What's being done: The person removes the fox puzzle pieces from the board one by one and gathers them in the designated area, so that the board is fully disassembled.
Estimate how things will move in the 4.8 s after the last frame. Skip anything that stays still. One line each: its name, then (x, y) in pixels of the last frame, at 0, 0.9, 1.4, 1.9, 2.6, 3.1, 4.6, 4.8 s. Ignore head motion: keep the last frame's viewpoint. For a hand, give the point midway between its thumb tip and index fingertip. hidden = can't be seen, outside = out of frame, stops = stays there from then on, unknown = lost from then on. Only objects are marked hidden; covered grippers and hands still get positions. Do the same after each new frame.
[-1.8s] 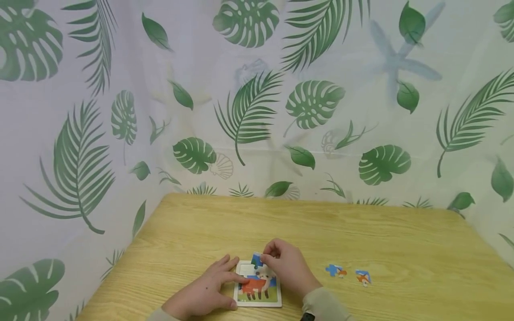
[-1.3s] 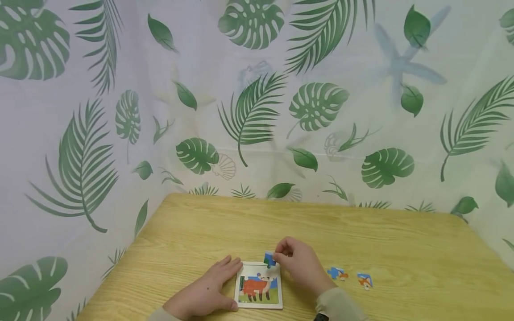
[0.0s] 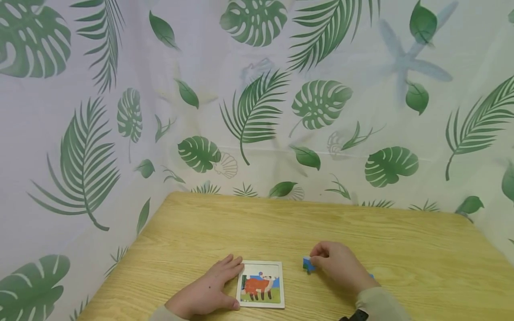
right hand: (315, 251) (316, 253) (316, 255) (316, 255) (316, 255) (315, 252) (283, 270) (279, 272)

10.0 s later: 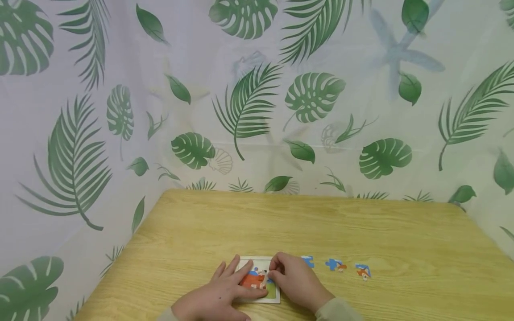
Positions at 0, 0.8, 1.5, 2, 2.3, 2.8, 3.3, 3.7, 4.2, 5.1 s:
white and blue fox chest puzzle piece: (267, 276) (271, 273) (305, 273) (322, 271) (339, 273) (358, 286) (365, 289) stops
left hand: (268, 292) (266, 288) (260, 276) (256, 273) stops
right hand: (276, 264) (282, 256) (312, 258) (327, 258) (342, 259) (360, 270) (366, 274) stops

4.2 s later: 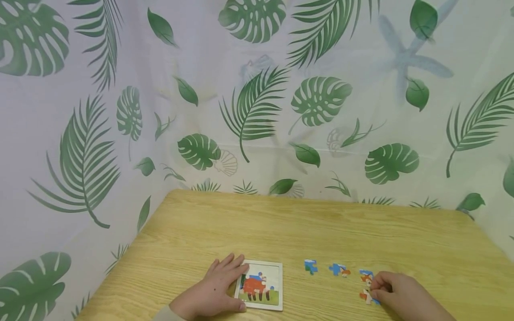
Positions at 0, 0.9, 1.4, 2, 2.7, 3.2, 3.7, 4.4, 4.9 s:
right hand: (369, 281) (368, 278) (369, 274) (368, 272) (351, 272) (341, 272) (328, 269) (312, 269) (301, 268)

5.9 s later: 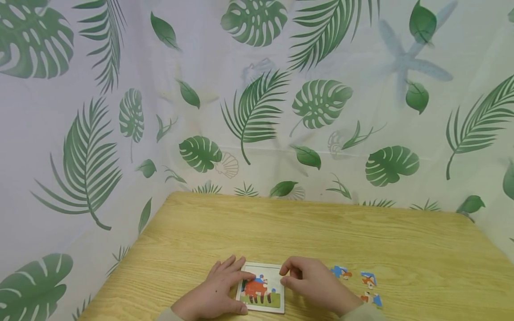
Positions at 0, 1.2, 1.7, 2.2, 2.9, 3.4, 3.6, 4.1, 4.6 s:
right hand: (286, 268) (269, 271) (266, 273) (267, 274) (267, 274) (267, 275) (267, 274) (268, 273) (272, 263)

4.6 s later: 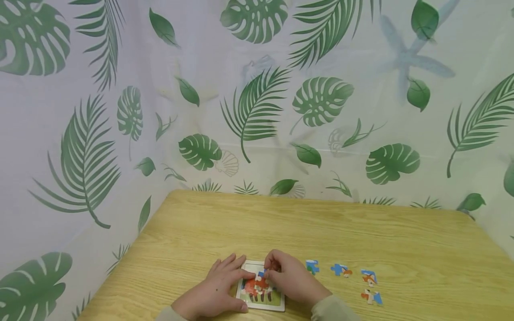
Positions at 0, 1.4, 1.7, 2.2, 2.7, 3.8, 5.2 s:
red fox body center puzzle piece: (262, 281) (280, 282) (285, 282) (294, 280) (307, 278) (333, 280) (345, 289)
right hand: (272, 262) (287, 261) (291, 261) (300, 260) (311, 258) (334, 261) (343, 270)

